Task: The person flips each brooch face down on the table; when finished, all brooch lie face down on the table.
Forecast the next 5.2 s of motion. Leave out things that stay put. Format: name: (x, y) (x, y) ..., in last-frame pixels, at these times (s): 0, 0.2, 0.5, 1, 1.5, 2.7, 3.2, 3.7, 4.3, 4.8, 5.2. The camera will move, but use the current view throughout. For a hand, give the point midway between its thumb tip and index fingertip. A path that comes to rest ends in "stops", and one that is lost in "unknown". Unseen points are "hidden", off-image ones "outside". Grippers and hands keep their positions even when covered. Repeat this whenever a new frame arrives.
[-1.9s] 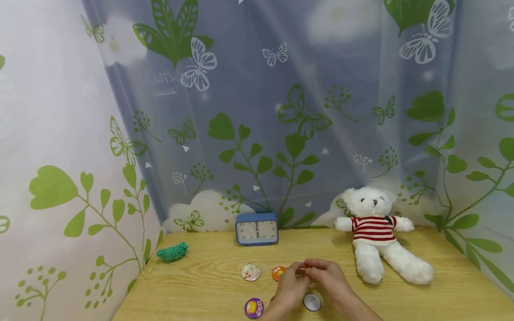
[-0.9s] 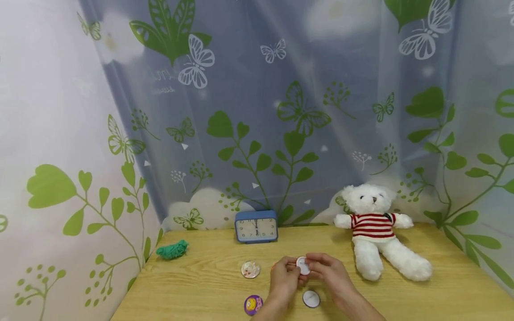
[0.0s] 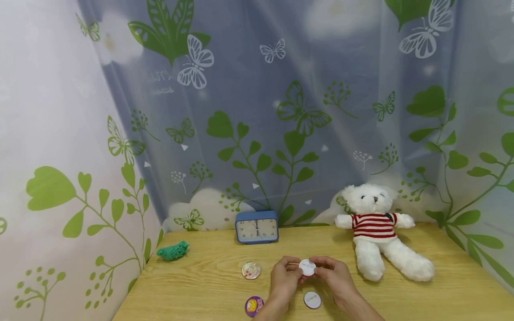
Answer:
left hand: (300, 260) (301, 261) (301, 263) (303, 264) (303, 265) (300, 264) (300, 264) (300, 263) (292, 253) (276, 249) (269, 253)
right hand: (310, 260) (311, 260) (311, 261) (312, 262) (313, 261) (313, 257) (314, 257) (313, 257) (313, 252) (300, 251) (291, 254)

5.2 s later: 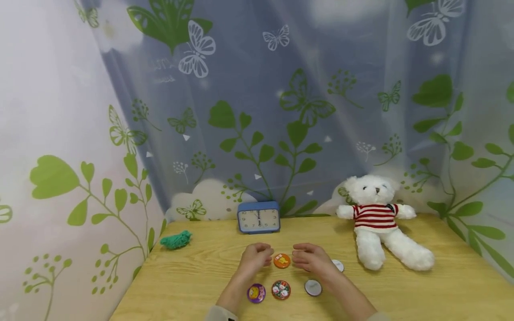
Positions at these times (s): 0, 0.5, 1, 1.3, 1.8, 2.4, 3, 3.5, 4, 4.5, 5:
left hand: (271, 243) (274, 248) (277, 250) (277, 252) (278, 250) (278, 249) (278, 247) (275, 248) stops

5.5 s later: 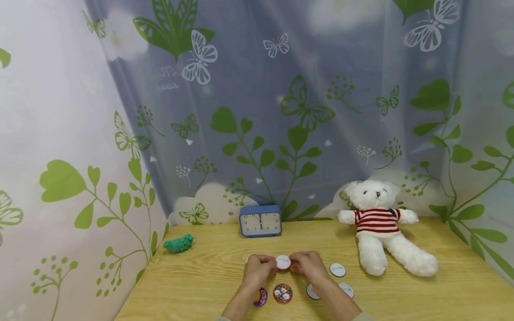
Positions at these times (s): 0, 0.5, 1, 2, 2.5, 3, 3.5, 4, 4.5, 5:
left hand: (275, 256) (274, 256) (275, 255) (271, 258) (270, 270) (272, 275) (277, 276) (278, 278) (278, 282) (283, 285)
right hand: (290, 251) (288, 254) (288, 254) (292, 259) (298, 272) (296, 276) stops

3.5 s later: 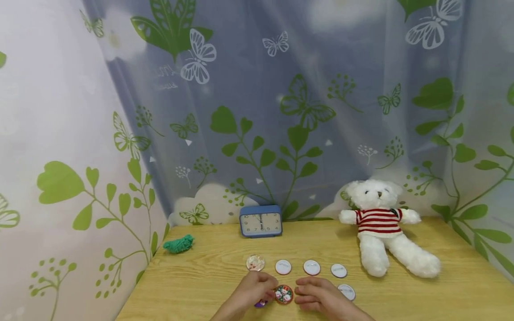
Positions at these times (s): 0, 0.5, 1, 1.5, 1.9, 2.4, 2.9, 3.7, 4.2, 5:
left hand: (277, 277) (279, 279) (278, 283) (284, 286) (281, 286) (280, 282) (280, 280) (276, 276) stops
right hand: (297, 278) (297, 280) (295, 279) (293, 279) (292, 280) (289, 282) (287, 277) (286, 271) stops

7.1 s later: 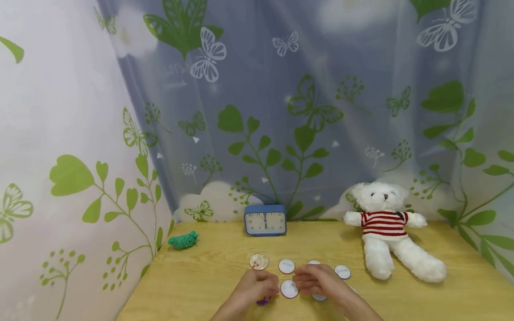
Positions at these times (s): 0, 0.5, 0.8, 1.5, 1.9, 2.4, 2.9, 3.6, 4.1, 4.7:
purple and yellow round brooch: (263, 300) (263, 300) (263, 300) (261, 295) (259, 291) (258, 287) (255, 285) (255, 284) (254, 285) (252, 289)
left hand: (276, 275) (261, 267) (251, 272) (254, 282) (254, 287) (254, 280) (252, 278) (249, 278) (249, 276) (246, 280)
right hand: (295, 264) (282, 266) (275, 272) (269, 277) (267, 279) (266, 280) (262, 279) (262, 276) stops

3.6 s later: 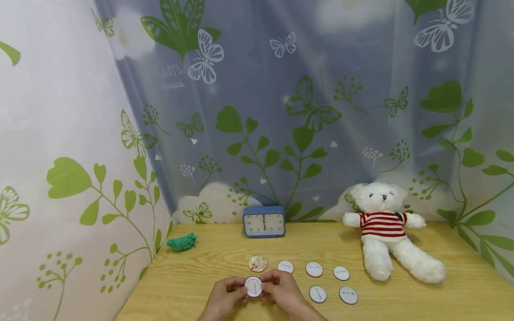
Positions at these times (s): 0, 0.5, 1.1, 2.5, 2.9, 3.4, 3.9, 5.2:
left hand: (248, 279) (247, 278) (244, 281) (247, 280) (247, 279) (246, 278) (238, 262) (253, 254)
right hand: (260, 278) (260, 277) (258, 276) (260, 275) (261, 275) (265, 269) (273, 248) (267, 248)

